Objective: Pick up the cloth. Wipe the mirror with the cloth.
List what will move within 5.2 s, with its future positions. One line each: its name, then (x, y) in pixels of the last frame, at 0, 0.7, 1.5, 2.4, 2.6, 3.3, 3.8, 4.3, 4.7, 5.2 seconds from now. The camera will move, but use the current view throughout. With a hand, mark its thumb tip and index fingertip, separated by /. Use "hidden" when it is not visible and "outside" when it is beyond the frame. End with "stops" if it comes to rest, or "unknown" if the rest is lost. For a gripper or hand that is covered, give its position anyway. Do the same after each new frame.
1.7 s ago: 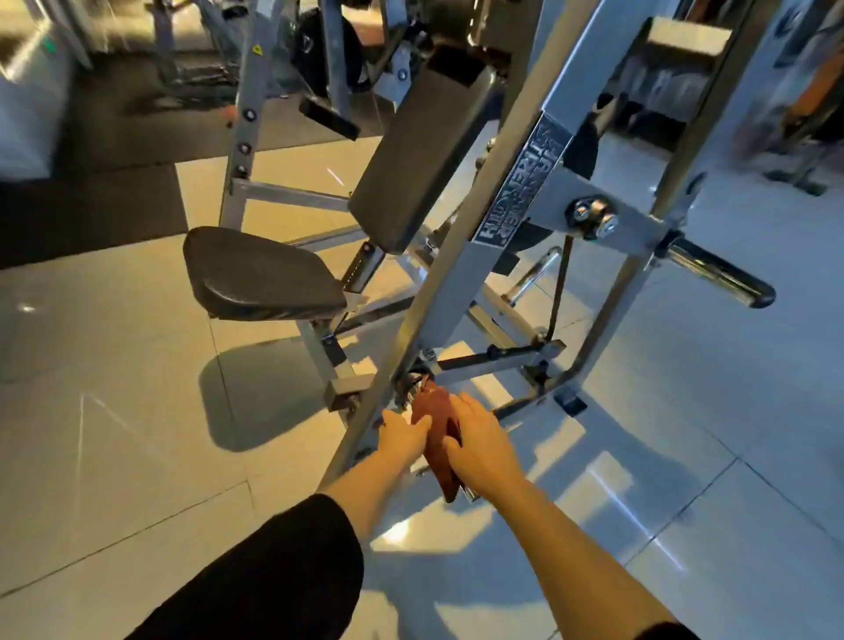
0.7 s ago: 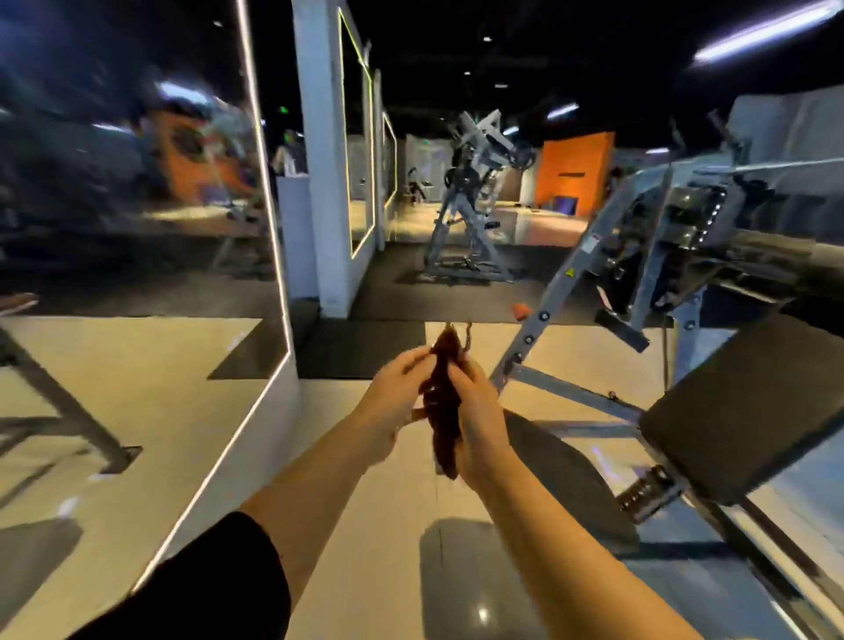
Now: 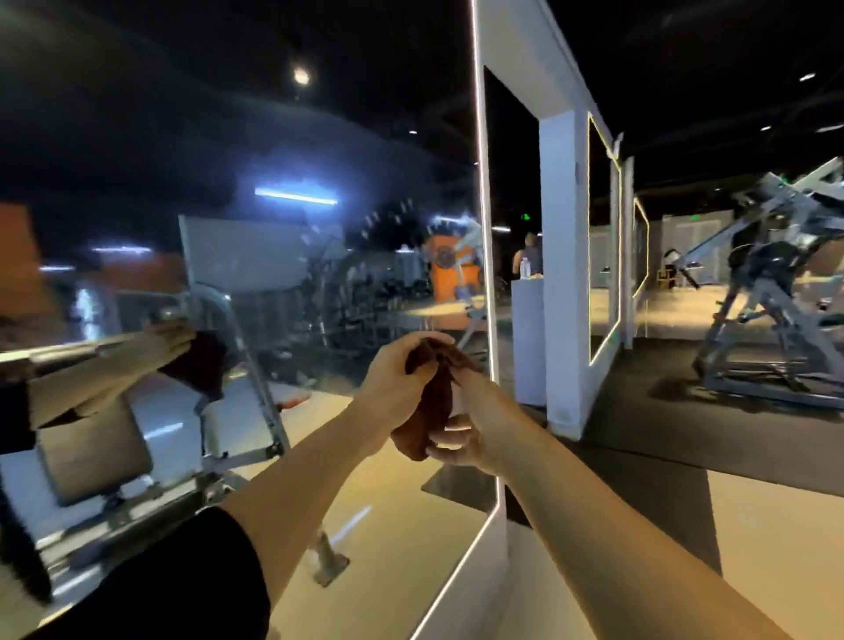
dark red cloth: (427, 402) (474, 288) (474, 222) (468, 200) (475, 202) (467, 185) (462, 193) (470, 206) (476, 220) (477, 231)
left hand: (423, 368)/(454, 348) (450, 272)/(454, 250) (458, 233)/(459, 203) (453, 207)/(451, 176) (449, 206)/(449, 174) (452, 206)/(453, 175) (451, 206)/(452, 175) (467, 231)/(455, 202) (476, 238)/(465, 204) (471, 239)/(463, 204)
right hand: (441, 372)/(440, 392) (490, 265)/(481, 269) (467, 221)/(466, 207) (462, 198)/(458, 188) (467, 200)/(465, 183) (457, 179)/(457, 163) (456, 192)/(450, 174) (464, 208)/(459, 190) (468, 222)/(466, 204) (469, 230)/(469, 217)

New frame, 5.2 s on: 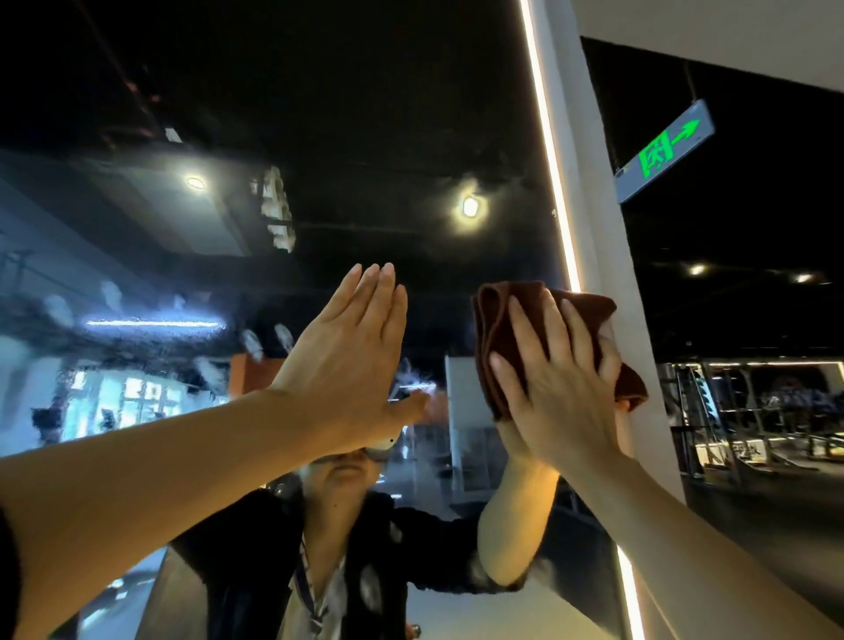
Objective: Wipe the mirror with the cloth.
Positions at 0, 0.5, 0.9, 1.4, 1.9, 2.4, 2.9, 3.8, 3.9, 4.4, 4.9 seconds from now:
dark red cloth: (551, 350) (570, 399) (593, 431) (561, 508) (527, 618) (545, 626) (559, 594) (494, 510) (457, 499) (408, 479) (396, 422)
left hand: (439, 382)/(400, 267) (444, 457)/(429, 345) (457, 542)/(431, 399) (463, 546)/(434, 397) (430, 628)/(420, 459) outside/(373, 482) outside/(371, 484) outside/(284, 462) (291, 596)/(281, 439) (271, 540)/(283, 427) (276, 457)/(238, 298)
right hand: (502, 350)/(518, 309) (520, 397)/(538, 368) (549, 430)/(568, 388) (507, 524)/(522, 470) outside/(479, 562) outside/(506, 558) (509, 596)/(537, 525) (448, 498)/(481, 446) (397, 502)/(431, 450) (348, 494)/(378, 425) (333, 447)/(359, 378)

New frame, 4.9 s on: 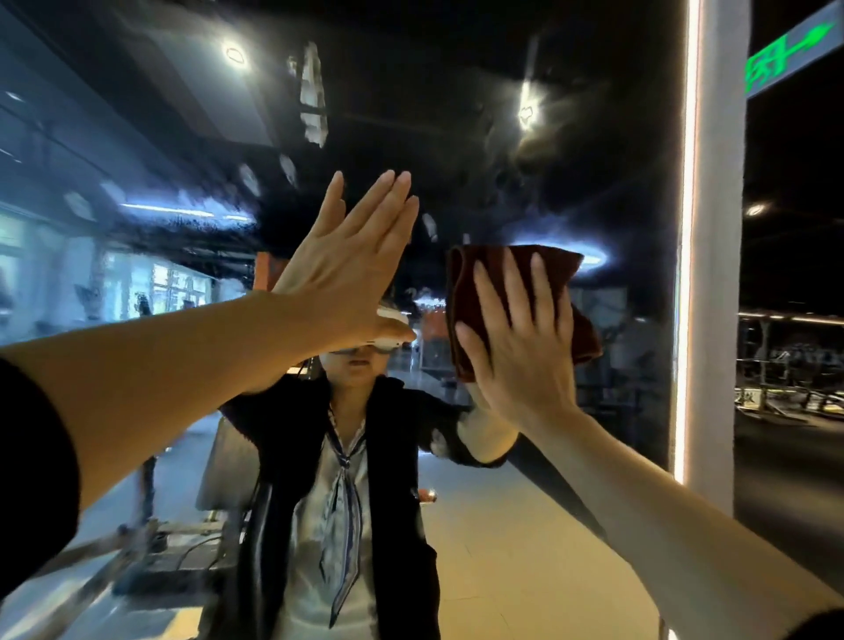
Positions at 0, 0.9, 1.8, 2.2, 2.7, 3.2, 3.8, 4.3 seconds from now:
dark red cloth: (518, 310) (521, 254) (492, 189) (464, 163) (494, 128) (637, 144) (661, 300) (647, 303)
left hand: (422, 326)/(407, 185) (422, 315)/(413, 170) (386, 274)/(373, 120) (389, 275)/(377, 120) (466, 236)/(435, 122) (561, 275)/(551, 158) (574, 350)/(544, 255) (550, 372)/(510, 274)
right hand: (465, 324)/(484, 271) (472, 266)/(482, 212) (450, 187)/(466, 144) (420, 158)/(436, 116) (450, 115)/(455, 78) (604, 122)/(624, 92) (630, 292)/(644, 261) (606, 300)/(618, 259)

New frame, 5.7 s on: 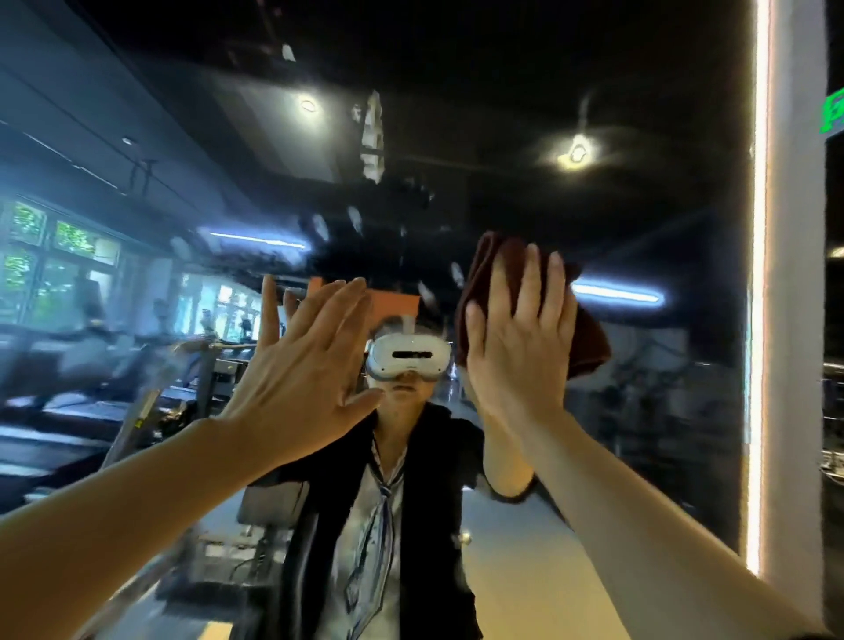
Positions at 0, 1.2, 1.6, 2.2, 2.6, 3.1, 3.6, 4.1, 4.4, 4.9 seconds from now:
dark red cloth: (527, 307) (435, 465) (505, 417) (551, 519) (636, 448) (603, 437) (701, 455) outside outside outside
left hand: (388, 394)/(364, 300) (354, 490)/(356, 364) (387, 543)/(390, 412) (409, 615)/(408, 446) (500, 622)/(515, 477) (527, 571)/(521, 472) (572, 606)/(575, 510) outside/(561, 599) outside outside
right hand: (481, 304)/(510, 261) (380, 492)/(387, 427) (452, 418)/(479, 365) (489, 519)/(511, 461) (580, 440)/(602, 391) (540, 446)/(545, 388) (647, 449)/(667, 402) outside/(652, 617) outside/(644, 636) outside

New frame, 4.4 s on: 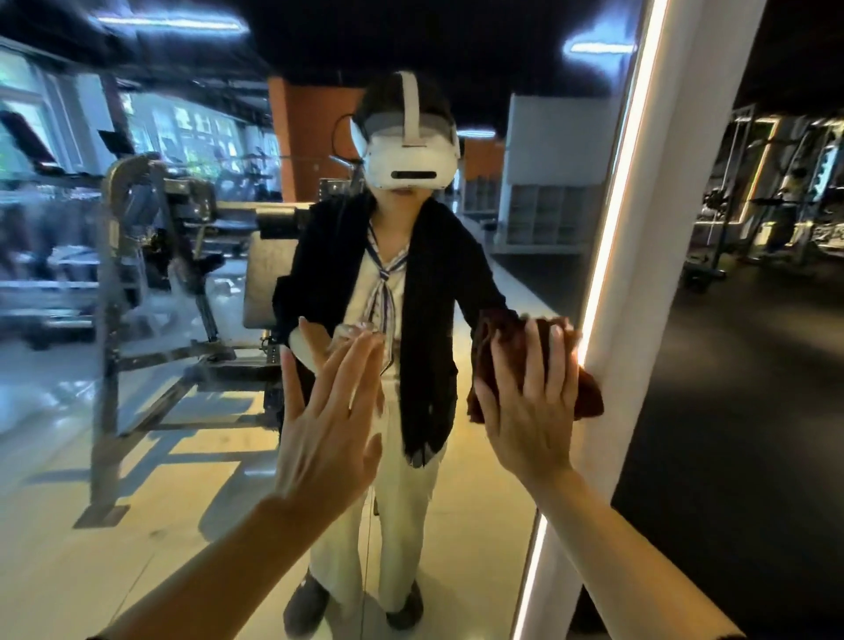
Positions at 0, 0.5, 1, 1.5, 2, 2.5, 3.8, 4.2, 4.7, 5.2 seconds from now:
dark red cloth: (530, 368) (448, 418) (389, 408) (307, 423) (306, 397) (249, 399) (183, 274) (171, 363) (187, 414) (179, 406)
left hand: (373, 438)/(370, 341) (321, 446)/(319, 346) (266, 432)/(245, 333) (220, 410)/(181, 309) (190, 399)/(143, 314) (148, 382)/(95, 301) (136, 401)/(94, 307) (70, 396)/(73, 340) (145, 389)/(157, 392) (120, 360)/(140, 356)
right hand: (481, 372)/(499, 327) (406, 437)/(400, 397) (344, 431)/(339, 391) (258, 438)/(261, 392) (262, 409)/(279, 362) (208, 417)/(197, 369) (137, 278)/(162, 218) (167, 382)/(160, 345) (175, 388)/(197, 334) (205, 401)/(203, 341)

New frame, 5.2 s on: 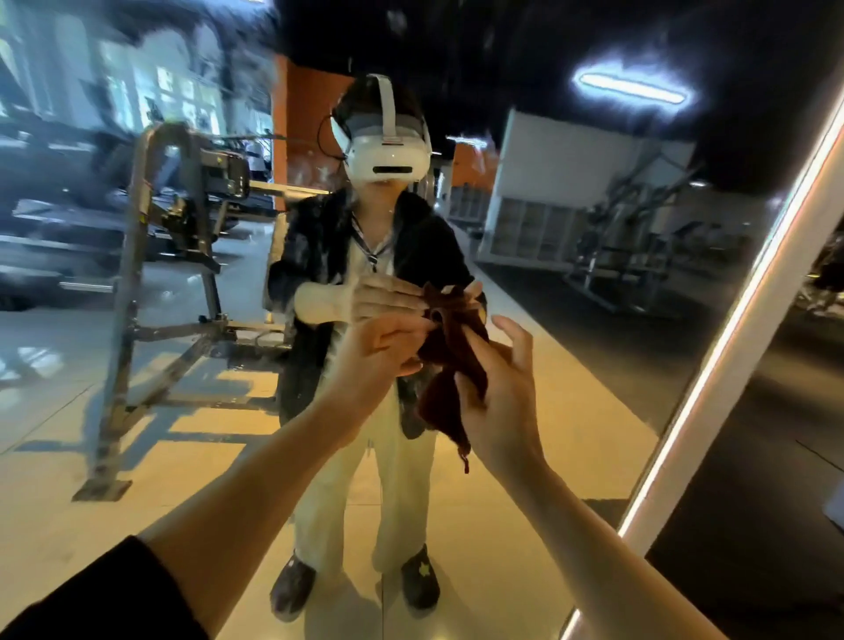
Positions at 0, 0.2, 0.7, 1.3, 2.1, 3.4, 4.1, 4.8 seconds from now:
dark red cloth: (455, 372) (508, 230) (407, 362) (486, 369) (652, 359) (599, 154) (513, 105) outside
left hand: (416, 331)/(433, 329) (335, 303)/(341, 282) (335, 351)/(321, 268) (376, 379)/(393, 303) (514, 384)/(543, 326) (431, 234)/(429, 156) (459, 70)/outside outside
right hand: (460, 371)/(467, 323) (509, 240)/(517, 216) (419, 388)/(396, 362) (486, 393)/(483, 360) (645, 375)/(660, 350) (563, 186)/(604, 146) (514, 159)/(516, 95) outside

